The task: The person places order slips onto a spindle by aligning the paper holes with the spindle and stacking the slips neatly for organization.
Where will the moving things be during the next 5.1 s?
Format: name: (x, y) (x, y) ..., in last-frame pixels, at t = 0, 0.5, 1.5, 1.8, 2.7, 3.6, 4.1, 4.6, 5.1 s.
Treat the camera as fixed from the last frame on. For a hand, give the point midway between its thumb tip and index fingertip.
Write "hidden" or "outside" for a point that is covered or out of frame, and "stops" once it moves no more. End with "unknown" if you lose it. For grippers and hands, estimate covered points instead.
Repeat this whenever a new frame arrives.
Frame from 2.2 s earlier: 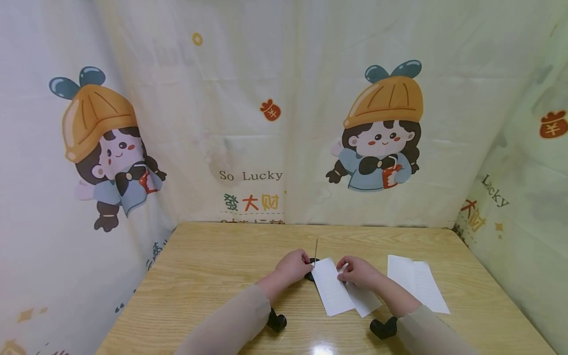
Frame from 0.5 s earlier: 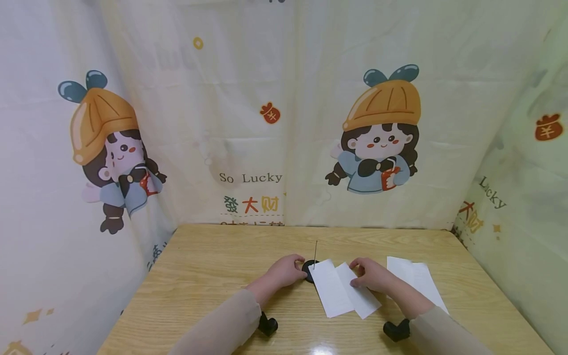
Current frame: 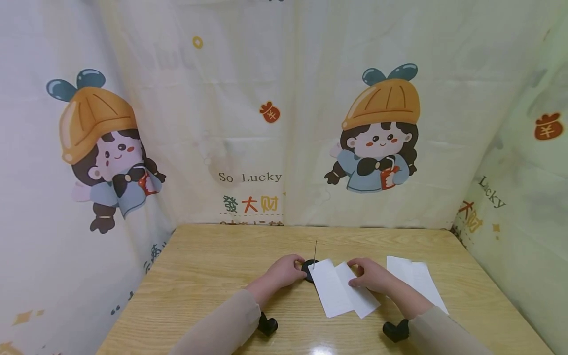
white paper order slip: (359, 292) (359, 290) (357, 286) (357, 280) (360, 270) (356, 265) (356, 262) (353, 260) (341, 258)
left hand: (306, 272) (306, 272) (306, 272) (306, 272) (306, 272) (306, 272) (304, 268) (305, 257) (311, 246)
right hand: (349, 279) (354, 282) (361, 275) (364, 271) (368, 260) (365, 256) (366, 253) (362, 250) (351, 249)

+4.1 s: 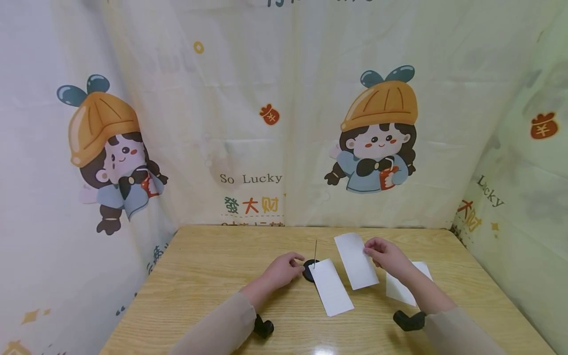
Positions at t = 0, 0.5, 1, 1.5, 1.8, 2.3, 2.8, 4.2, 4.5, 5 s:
white paper order slip: (356, 261) (353, 260) (341, 258) (334, 260) (333, 260) (333, 261) (332, 261) (333, 262) stops
left hand: (305, 267) (306, 257) (312, 246) (317, 241) (318, 242) (319, 242) (317, 242) (317, 241) (316, 241) (315, 249)
right hand: (366, 252) (361, 250) (351, 248) (342, 250) (341, 251) (341, 252) (341, 252) (339, 254) stops

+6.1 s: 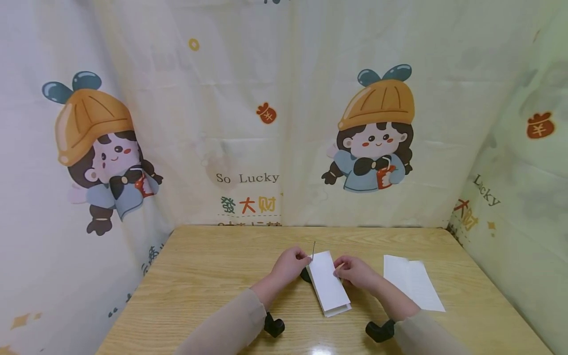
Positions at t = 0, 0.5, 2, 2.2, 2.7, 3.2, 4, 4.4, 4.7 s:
right hand: (334, 274) (333, 279) (335, 283) (336, 284) (336, 286) (336, 284) (375, 267) (402, 265) (407, 265)

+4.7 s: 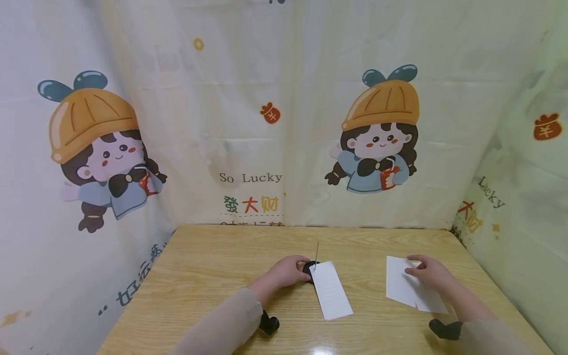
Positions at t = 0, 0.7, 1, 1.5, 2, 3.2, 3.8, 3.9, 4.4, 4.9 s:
white paper order slip: (400, 281) (400, 280) (400, 279) (398, 279) (395, 278) (378, 272) (362, 269) (359, 270) (351, 268) (345, 269)
left hand: (310, 273) (310, 273) (310, 273) (310, 273) (310, 273) (309, 274) (310, 274) (310, 274) (310, 274) (309, 254)
right hand: (410, 267) (410, 270) (411, 271) (409, 271) (403, 266) (383, 255) (363, 249) (360, 248) (349, 248) (345, 248)

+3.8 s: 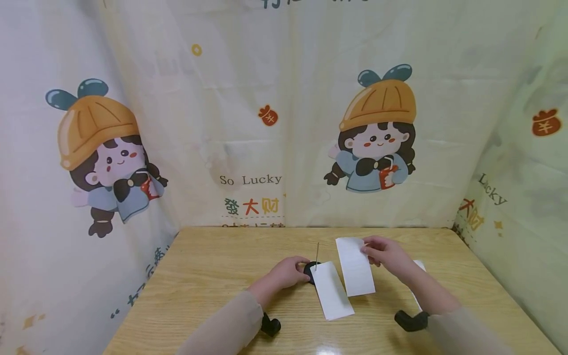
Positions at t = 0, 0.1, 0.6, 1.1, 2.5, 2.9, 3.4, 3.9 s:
white paper order slip: (355, 266) (352, 266) (343, 265) (338, 266) (332, 264) stops
left hand: (310, 274) (310, 274) (310, 274) (309, 254) (320, 243) stops
right hand: (362, 249) (359, 248) (349, 247) (344, 248) (338, 245) stops

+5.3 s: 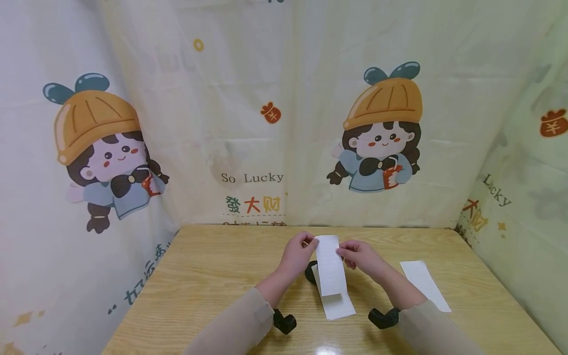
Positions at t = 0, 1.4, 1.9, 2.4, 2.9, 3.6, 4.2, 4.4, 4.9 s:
white paper order slip: (330, 265) (334, 282) (334, 288) stops
left hand: (319, 243) (316, 263) (316, 269) (315, 273) stops
right hand: (338, 254) (338, 271) (337, 276) (338, 280) (338, 281) (341, 280) (366, 271) (382, 269) (417, 271)

